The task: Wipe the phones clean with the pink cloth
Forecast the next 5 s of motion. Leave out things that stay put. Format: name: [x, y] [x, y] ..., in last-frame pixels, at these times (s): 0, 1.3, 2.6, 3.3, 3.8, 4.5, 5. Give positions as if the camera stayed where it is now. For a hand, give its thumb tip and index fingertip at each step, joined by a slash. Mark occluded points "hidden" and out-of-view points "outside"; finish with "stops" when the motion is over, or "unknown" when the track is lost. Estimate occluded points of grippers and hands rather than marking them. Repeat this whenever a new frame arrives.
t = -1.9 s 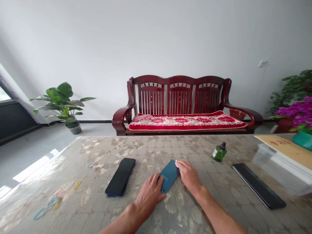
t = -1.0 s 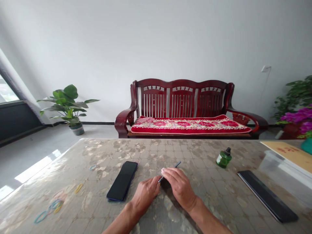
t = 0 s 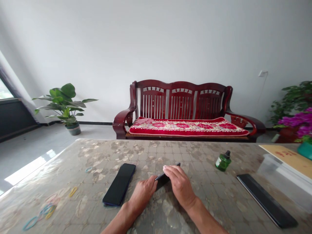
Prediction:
teal-backed smartphone: [166, 177] [173, 172] [165, 174] [161, 174] [157, 181] [161, 181] [164, 180]
small pink cloth: [165, 168] [180, 165] [174, 161] [167, 167] [154, 175] [159, 178] [179, 167]
left hand: [154, 181]/[157, 183] [167, 175]/[167, 175] [162, 169]/[162, 168] [155, 168]/[155, 169] [150, 180]/[151, 180] [152, 187]/[152, 187] [152, 186]/[154, 181]
right hand: [170, 175]/[162, 169] [182, 166]/[179, 164] [175, 162]/[171, 160] [170, 169]/[164, 165] [158, 176]/[150, 171] [163, 182]/[156, 177] [181, 169]/[176, 166]

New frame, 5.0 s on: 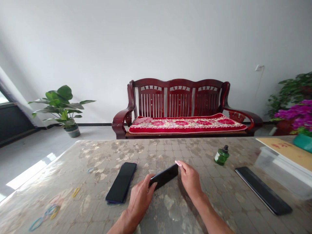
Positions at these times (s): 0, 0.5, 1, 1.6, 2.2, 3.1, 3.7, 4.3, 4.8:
teal-backed smartphone: [164, 177] [164, 182] [170, 191] [170, 187] [171, 187] [170, 186] stops
small pink cloth: [178, 163] [176, 168] [171, 169] [167, 172] [165, 168] [170, 172] [172, 176] [173, 177] [170, 178]
left hand: [153, 183]/[155, 178] [156, 186]/[158, 175] [163, 208]/[168, 192] [166, 208]/[169, 198] [169, 207]/[170, 200] [169, 207]/[170, 201] [168, 207]/[170, 200] [169, 206]/[170, 200] [168, 206]/[168, 202]
right hand: [181, 165]/[176, 162] [181, 170]/[175, 166] [177, 170]/[170, 168] [170, 173]/[165, 173] [171, 171]/[161, 170] [175, 178]/[166, 173] [177, 180]/[168, 176] [179, 181]/[169, 177] [176, 183]/[167, 178]

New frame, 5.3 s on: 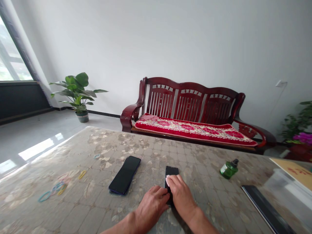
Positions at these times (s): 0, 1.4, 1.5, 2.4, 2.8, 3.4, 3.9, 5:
teal-backed smartphone: [171, 186] [172, 187] [172, 187] [171, 187] [173, 187] [171, 187] [171, 188] [171, 200]
small pink cloth: [168, 179] [173, 172] [172, 176] [168, 174] [173, 173] [174, 188] [174, 189] [171, 171]
left hand: [167, 206]/[168, 204] [166, 205]/[170, 202] [165, 205]/[170, 201] [168, 203]/[170, 204] [168, 203]/[170, 204] [162, 190]/[167, 196] [169, 177]/[180, 177] [163, 224]/[167, 203]
right hand: [173, 184]/[165, 179] [177, 176]/[169, 174] [176, 180]/[168, 177] [172, 178]/[164, 178] [176, 176]/[168, 175] [178, 191]/[170, 188] [179, 192]/[170, 189] [176, 173]/[166, 169]

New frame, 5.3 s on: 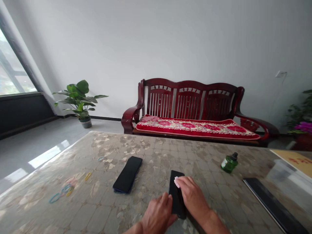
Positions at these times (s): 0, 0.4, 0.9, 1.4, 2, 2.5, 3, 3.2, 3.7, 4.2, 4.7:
small pink cloth: [177, 181] [177, 172] [178, 175] [173, 174] [173, 175] [175, 187] [177, 190] [175, 186] [177, 188] [181, 187] [178, 183]
left hand: [175, 219]/[173, 203] [173, 215]/[174, 200] [171, 213]/[175, 204] [172, 213]/[173, 208] [172, 213]/[174, 206] [172, 213]/[173, 206] [172, 213]/[173, 206] [172, 213]/[173, 207] [172, 213]/[173, 206] [172, 212]/[174, 204] [172, 209]/[174, 203]
right hand: [182, 185]/[174, 182] [180, 174]/[174, 173] [183, 180]/[174, 177] [179, 179]/[170, 176] [177, 179]/[168, 177] [180, 191]/[170, 187] [182, 194]/[173, 192] [179, 190]/[171, 185] [181, 192]/[172, 189] [187, 193]/[176, 186] [183, 188]/[174, 183]

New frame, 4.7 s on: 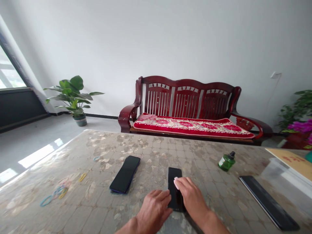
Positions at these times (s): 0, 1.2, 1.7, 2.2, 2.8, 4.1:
teal-backed smartphone: [175, 189] [175, 189] [175, 189] [172, 181] [172, 180] [167, 173]
small pink cloth: [176, 182] [170, 183] [175, 177] [177, 168] [176, 166] [171, 166]
left hand: [170, 209]/[172, 203] [170, 210]/[171, 204] [169, 209]/[172, 200] [164, 194]/[167, 185] [171, 200]/[172, 181] [158, 179]/[160, 178]
right hand: [181, 187]/[172, 182] [174, 187]/[167, 185] [176, 182]/[171, 178] [182, 169]/[174, 167] [181, 168]/[173, 166] [174, 171]/[168, 163]

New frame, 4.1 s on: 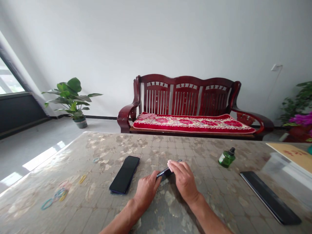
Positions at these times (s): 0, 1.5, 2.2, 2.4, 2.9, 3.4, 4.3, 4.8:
teal-backed smartphone: [167, 172] [168, 172] [164, 171] [164, 173] [172, 183] [172, 179] stops
small pink cloth: [170, 165] [180, 158] [174, 162] [173, 163] [170, 166] [171, 177] [168, 168] [167, 172]
left hand: [158, 178]/[160, 177] [158, 177]/[160, 176] [157, 174]/[159, 168] [158, 180]/[159, 168] [166, 199]/[171, 186] [164, 198]/[171, 186] [168, 193]/[172, 189] [166, 191]/[171, 188]
right hand: [174, 170]/[167, 162] [186, 160]/[179, 155] [178, 164]/[173, 160] [176, 165]/[171, 160] [175, 168]/[168, 164] [175, 180]/[166, 178] [172, 171]/[164, 168] [171, 174]/[163, 172]

